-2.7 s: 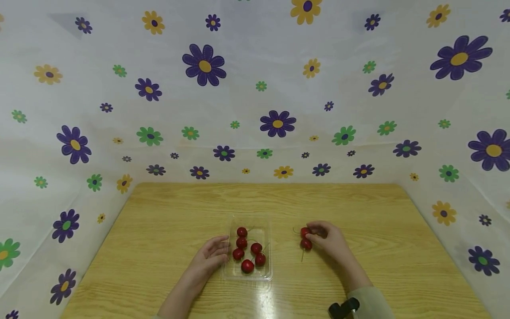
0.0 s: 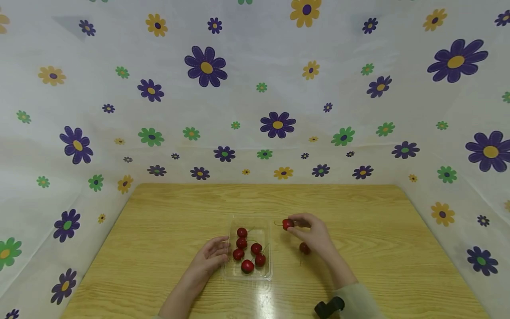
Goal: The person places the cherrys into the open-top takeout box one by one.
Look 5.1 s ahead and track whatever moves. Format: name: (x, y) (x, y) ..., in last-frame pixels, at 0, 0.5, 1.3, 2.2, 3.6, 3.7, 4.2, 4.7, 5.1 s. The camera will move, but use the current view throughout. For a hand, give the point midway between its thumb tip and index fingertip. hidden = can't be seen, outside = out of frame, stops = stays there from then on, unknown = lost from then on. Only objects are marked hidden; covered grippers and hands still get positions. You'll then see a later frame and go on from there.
red cherry: (288, 224) (274, 226) (257, 231) (251, 238) (256, 234) stops
right hand: (290, 221) (276, 222) (258, 228) (253, 235) (253, 233) (253, 233) (261, 229) (272, 228) (282, 229)

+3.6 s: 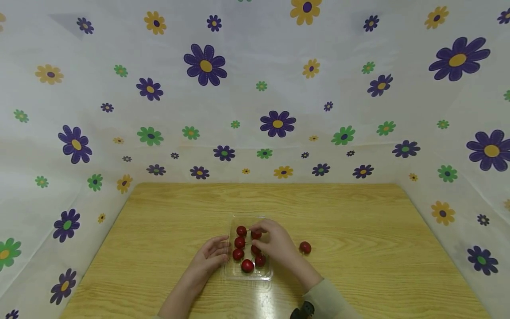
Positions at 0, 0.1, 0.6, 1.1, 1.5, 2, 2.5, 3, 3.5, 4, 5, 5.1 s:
right hand: (253, 233) (253, 233) (261, 229) (272, 228) (282, 228) (291, 229) (297, 231) (300, 233) (303, 238) stops

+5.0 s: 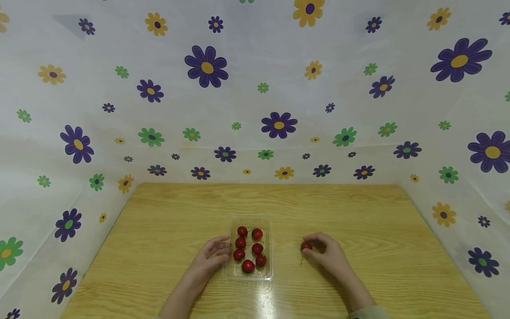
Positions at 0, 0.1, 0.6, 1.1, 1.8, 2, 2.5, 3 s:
red cherry: (307, 246) (306, 246) (299, 240) (290, 233) (271, 234) (267, 236) (254, 245) (249, 252)
right hand: (303, 241) (303, 241) (297, 235) (287, 228) (270, 229) (264, 233) (252, 241) (248, 246)

